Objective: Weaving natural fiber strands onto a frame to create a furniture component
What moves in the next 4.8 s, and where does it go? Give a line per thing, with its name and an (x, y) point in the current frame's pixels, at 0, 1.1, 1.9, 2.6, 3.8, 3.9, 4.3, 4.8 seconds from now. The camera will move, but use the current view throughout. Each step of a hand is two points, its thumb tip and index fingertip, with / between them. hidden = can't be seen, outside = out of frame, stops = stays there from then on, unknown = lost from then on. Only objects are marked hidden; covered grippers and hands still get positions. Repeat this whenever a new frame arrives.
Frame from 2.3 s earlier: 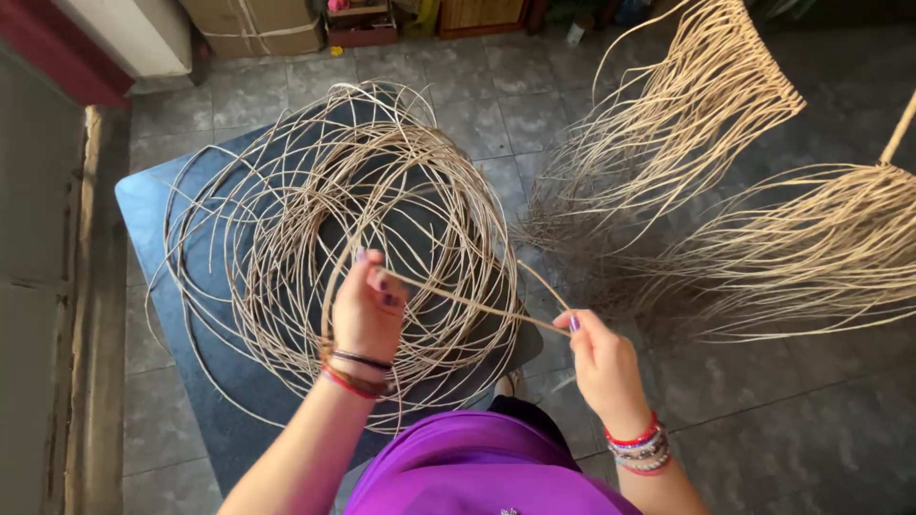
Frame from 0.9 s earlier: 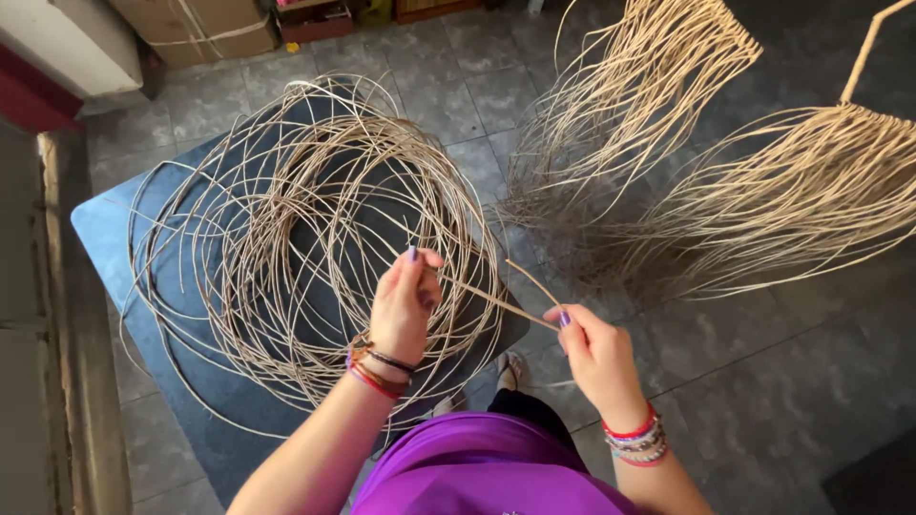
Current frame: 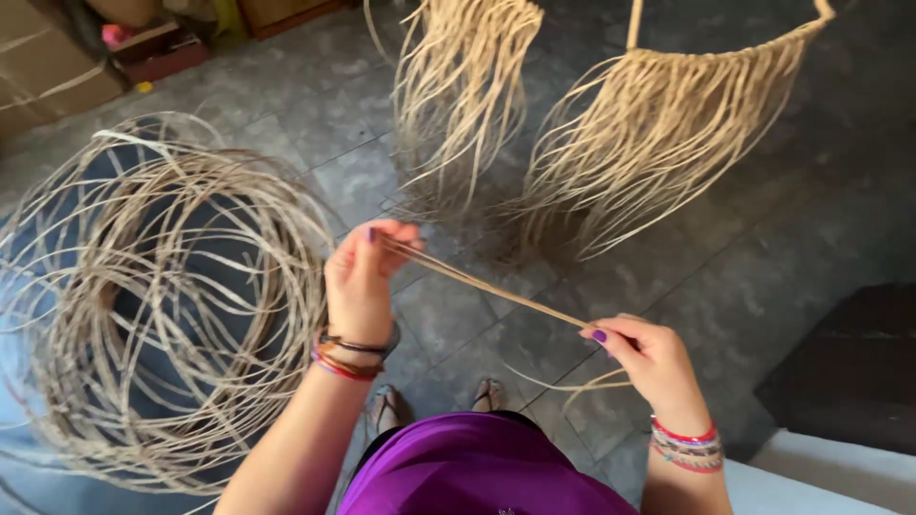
thin tan wicker strand: (501, 292) (632, 227) (563, 127) (580, 93) (562, 73) (565, 81) (571, 2) (568, 79)
left hand: (370, 233)/(396, 229) (610, 248)/(621, 236) (491, 134)/(497, 132) (503, 98)/(514, 92) (497, 45)/(502, 46) (505, 80)/(511, 70) (559, 103)/(561, 97) (557, 118)/(554, 132)
right hand: (600, 333)/(582, 330) (642, 229)/(634, 227) (637, 141)/(627, 140) (645, 103)/(632, 101) (619, 113)/(612, 109) (628, 98)/(620, 93) (618, 14)/outside (587, 73)/(593, 45)

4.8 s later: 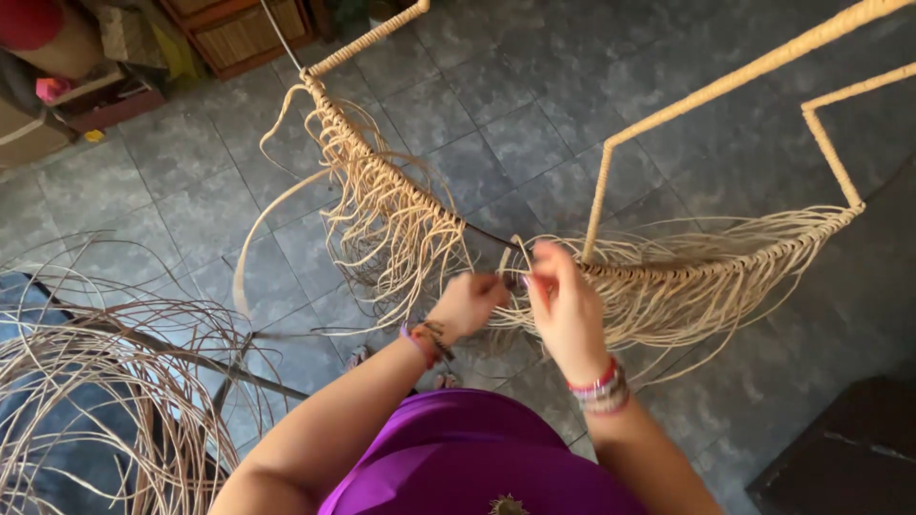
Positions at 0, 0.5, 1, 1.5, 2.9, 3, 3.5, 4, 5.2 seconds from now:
thin tan wicker strand: (515, 257) (538, 274) (498, 242) (609, 204) (522, 248) (527, 250) (526, 252) (517, 247) (509, 246)
left hand: (506, 289)/(504, 298) (529, 262)/(531, 256) (482, 199)/(497, 195) (513, 268)/(517, 263) (433, 223)/(430, 214) (499, 244)/(517, 219) (500, 247)/(514, 245) (445, 233)/(443, 233) (513, 156)/(501, 186)
right hand: (531, 275)/(540, 245) (526, 293)/(527, 294) (529, 285)/(528, 275) (537, 268)/(524, 264) (536, 274)/(521, 272) (536, 272)/(520, 267) (528, 277)/(510, 274) (530, 278)/(511, 273) (513, 290)/(514, 285)

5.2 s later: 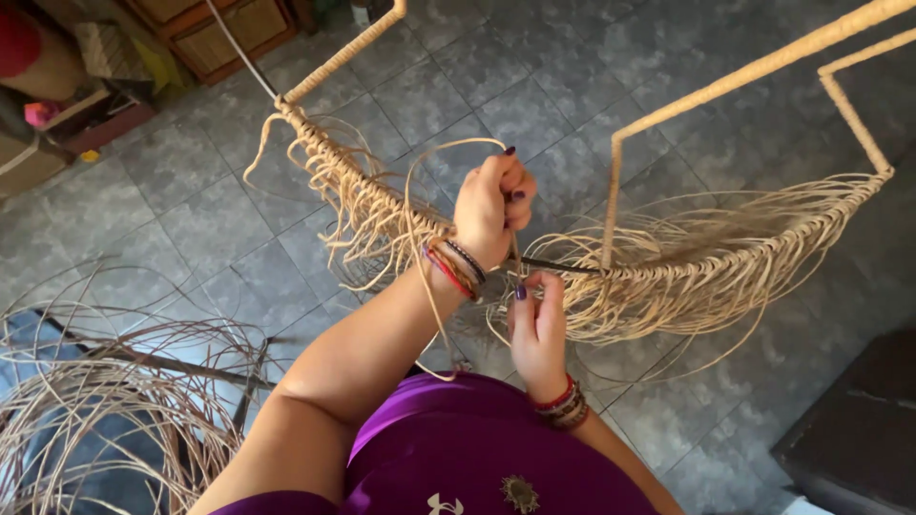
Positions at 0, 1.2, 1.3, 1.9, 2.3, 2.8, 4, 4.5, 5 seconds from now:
thin tan wicker strand: (515, 250) (490, 283) (488, 295) (463, 294) (460, 258) (420, 306) hidden hidden hidden
left hand: (512, 155)/(502, 188) (476, 310)/(474, 347) (472, 308)/(467, 345) (469, 329)/(444, 338) (477, 296)/(479, 299) (350, 361)/(362, 327) outside outside outside
right hand: (524, 291)/(524, 286) (524, 338)/(520, 324) (550, 289)/(535, 268) (491, 269)/(530, 280) (506, 258)/(527, 262) (414, 378)/(381, 369) outside outside outside

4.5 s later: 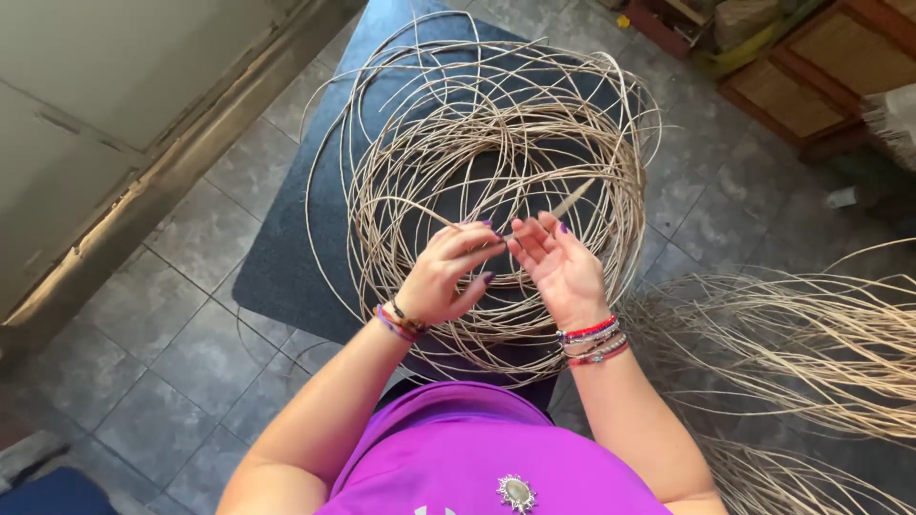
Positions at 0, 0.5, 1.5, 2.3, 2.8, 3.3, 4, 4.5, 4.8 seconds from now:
thin tan wicker strand: (508, 237) (466, 264) (638, 297) (622, 408) (600, 395) (570, 384) (586, 420) (608, 488) outside
left hand: (490, 275)/(506, 249) (473, 245)/(497, 238) (586, 408)/(570, 397) (545, 278)/(556, 296) (539, 226)/(549, 244) (543, 243)/(552, 269) (580, 305)/(584, 335) (619, 369)/(619, 396) (674, 508)/outside
right hand: (559, 224)/(541, 215) (503, 310)/(487, 324) (634, 320)/(626, 320) (688, 471)/(674, 466) (645, 459)/(631, 456) (609, 460)/(594, 455) (611, 496)/(596, 488) outside outside

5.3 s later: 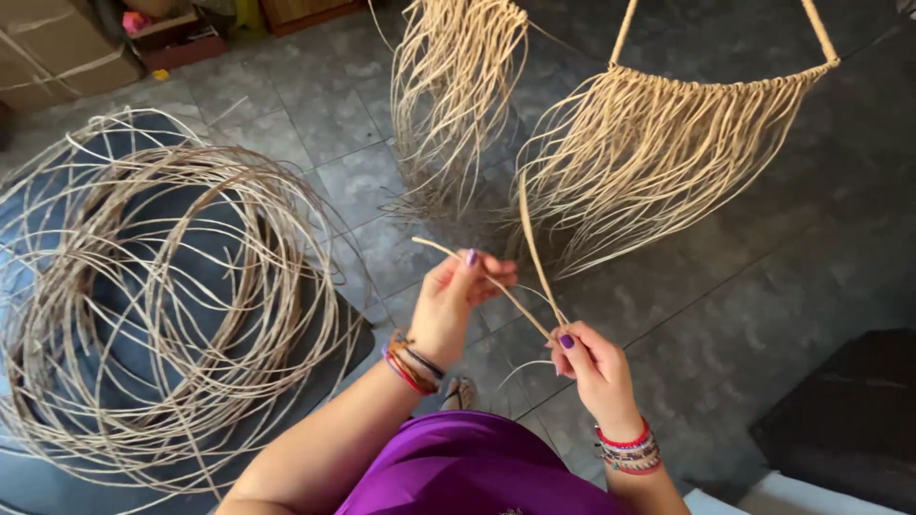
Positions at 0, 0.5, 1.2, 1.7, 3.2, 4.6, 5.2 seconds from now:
thin tan wicker strand: (537, 318) (577, 314) (593, 206) (602, 152) (557, 97) (563, 51) (549, 89)
left hand: (474, 256)/(495, 270) (551, 267)/(576, 261) (536, 139)/(529, 189) (522, 150)/(523, 149) (546, 109)/(550, 100) (518, 62)/(522, 39) (530, 103)/(539, 49)
right hand: (565, 337)/(553, 349) (598, 339)/(585, 361) (623, 238)/(620, 236) (669, 176)/(654, 172) (567, 99)/(561, 100) (621, 72)/(607, 66) (561, 62)/(562, 65)

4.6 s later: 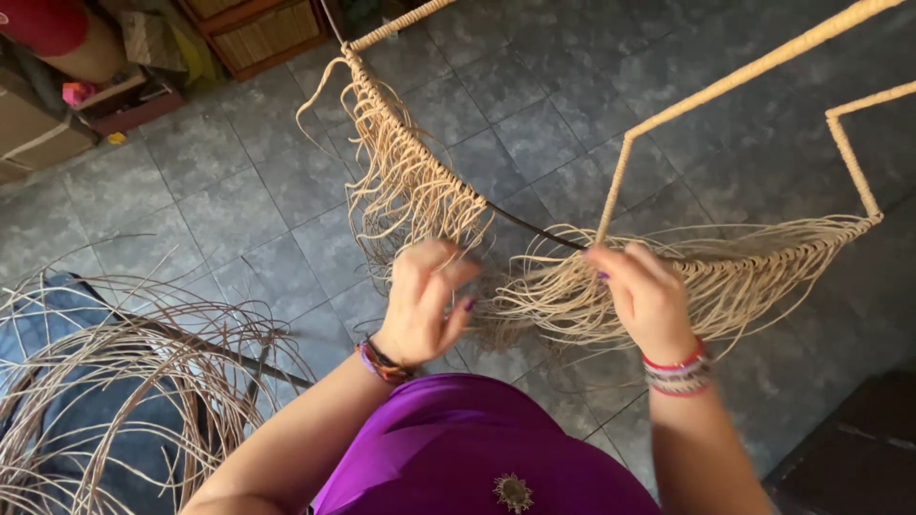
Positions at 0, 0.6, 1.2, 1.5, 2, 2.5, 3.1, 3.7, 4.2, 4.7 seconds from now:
thin tan wicker strand: (532, 260) (523, 251) (515, 286) (533, 262) (552, 251) (528, 256) (541, 252) (541, 257) (531, 249) (541, 258)
left hand: (471, 304)/(476, 266) (503, 263)/(509, 207) (511, 326)/(507, 319) (523, 244)/(529, 236) (506, 244)/(533, 218) (454, 237)/(436, 247) (519, 233)/(516, 229) (515, 250)/(516, 239) (441, 192)/(444, 207) (530, 251)/(519, 248)
right hand: (607, 267)/(589, 259) (536, 218)/(538, 221) (519, 292)/(499, 279) (546, 282)/(543, 284) (537, 282)/(526, 282) (556, 270)/(540, 269) (548, 272)/(535, 268) (547, 277)/(534, 273) (543, 282)/(530, 281) (545, 281)/(532, 281)

